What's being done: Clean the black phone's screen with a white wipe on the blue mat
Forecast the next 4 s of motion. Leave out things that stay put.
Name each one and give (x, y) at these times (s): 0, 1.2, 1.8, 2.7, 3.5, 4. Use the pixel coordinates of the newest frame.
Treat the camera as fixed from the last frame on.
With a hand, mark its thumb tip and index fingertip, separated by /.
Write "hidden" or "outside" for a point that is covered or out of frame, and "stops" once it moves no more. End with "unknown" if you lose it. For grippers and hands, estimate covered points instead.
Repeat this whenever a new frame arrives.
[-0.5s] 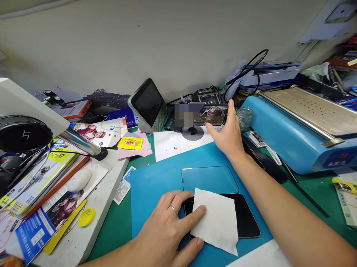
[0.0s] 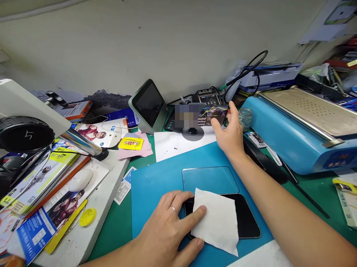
right hand: (213, 121)/(229, 101) (216, 115)/(224, 106) (213, 119)/(225, 104) (203, 113)/(218, 100) (201, 113)/(207, 104) (201, 115)/(206, 102)

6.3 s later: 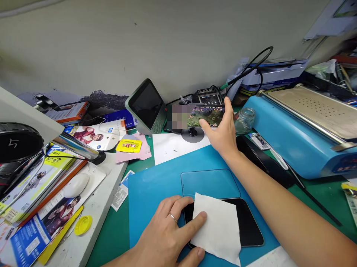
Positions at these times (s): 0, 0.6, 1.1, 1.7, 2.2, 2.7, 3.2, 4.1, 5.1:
right hand: (204, 122)/(225, 97) (208, 123)/(222, 99) (202, 124)/(224, 97) (208, 124)/(228, 99) (210, 124)/(209, 113) (191, 137)/(186, 134) (204, 134)/(195, 133) (203, 130)/(196, 132) (202, 131)/(194, 130)

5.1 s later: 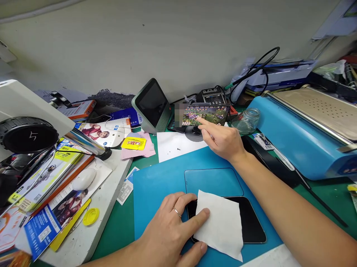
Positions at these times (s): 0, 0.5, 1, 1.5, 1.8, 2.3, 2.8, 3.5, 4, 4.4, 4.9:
right hand: (206, 130)/(198, 129) (204, 134)/(198, 136) (197, 136)/(190, 133) (201, 122)/(225, 94) (209, 124)/(233, 95) (208, 125)/(230, 96) (210, 125)/(230, 96) (217, 124)/(231, 98) (229, 108)/(224, 105) (245, 95)/(251, 79) outside/(210, 227)

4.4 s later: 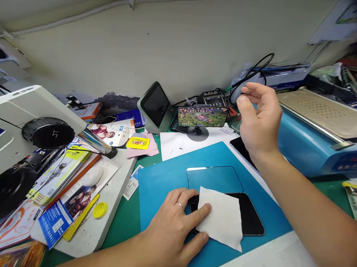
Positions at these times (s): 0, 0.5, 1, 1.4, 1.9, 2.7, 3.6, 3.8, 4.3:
white wipe: (220, 217) (221, 215) (216, 208) (232, 222) (205, 217) (215, 224) (251, 219) (229, 162) (223, 156)
left hand: (203, 233)/(213, 206) (204, 233)/(208, 206) (202, 233)/(203, 195) (204, 235)/(204, 196) (200, 232)/(205, 194) (202, 234)/(204, 192) (203, 235)/(204, 197) (203, 236)/(205, 199) (203, 232)/(196, 189)
right hand: (241, 97)/(245, 83) (207, 266)/(210, 218) (198, 249)/(203, 199) outside/(220, 223) outside/(191, 222) outside/(201, 226) (270, 226)/(246, 211) (236, 172)/(224, 160) (218, 179)/(217, 176)

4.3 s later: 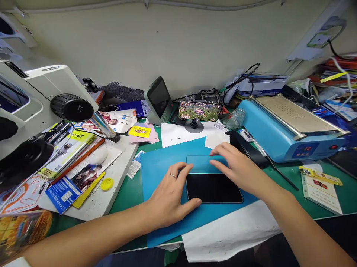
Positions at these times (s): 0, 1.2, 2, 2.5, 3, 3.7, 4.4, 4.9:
clear glass screen protector: (208, 165) (211, 187) (210, 187) (211, 188) (210, 187) (211, 187) (216, 189) (216, 189)
left hand: (198, 198)/(194, 166) (200, 200)/(195, 166) (200, 200)/(197, 174) stops
right hand: (212, 159)/(211, 158) (225, 198)/(217, 177) (227, 198)/(217, 183) (229, 197)/(218, 183) (229, 197)/(218, 184) (198, 218)/(194, 191) (238, 201)/(230, 185) (192, 136)/(194, 133)

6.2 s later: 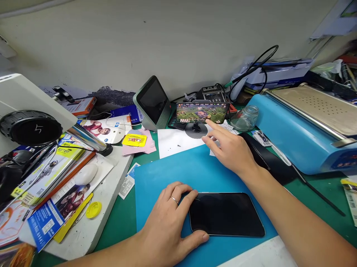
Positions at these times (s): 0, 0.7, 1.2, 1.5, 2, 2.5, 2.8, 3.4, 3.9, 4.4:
right hand: (205, 137)/(207, 144) (198, 141)/(198, 139) (195, 140)/(195, 134) (196, 140)/(198, 141) (193, 143)/(194, 143) (194, 136)/(195, 132) (206, 129)/(207, 129) (212, 127)/(213, 127) (195, 138)/(195, 135) (203, 134)/(201, 133)

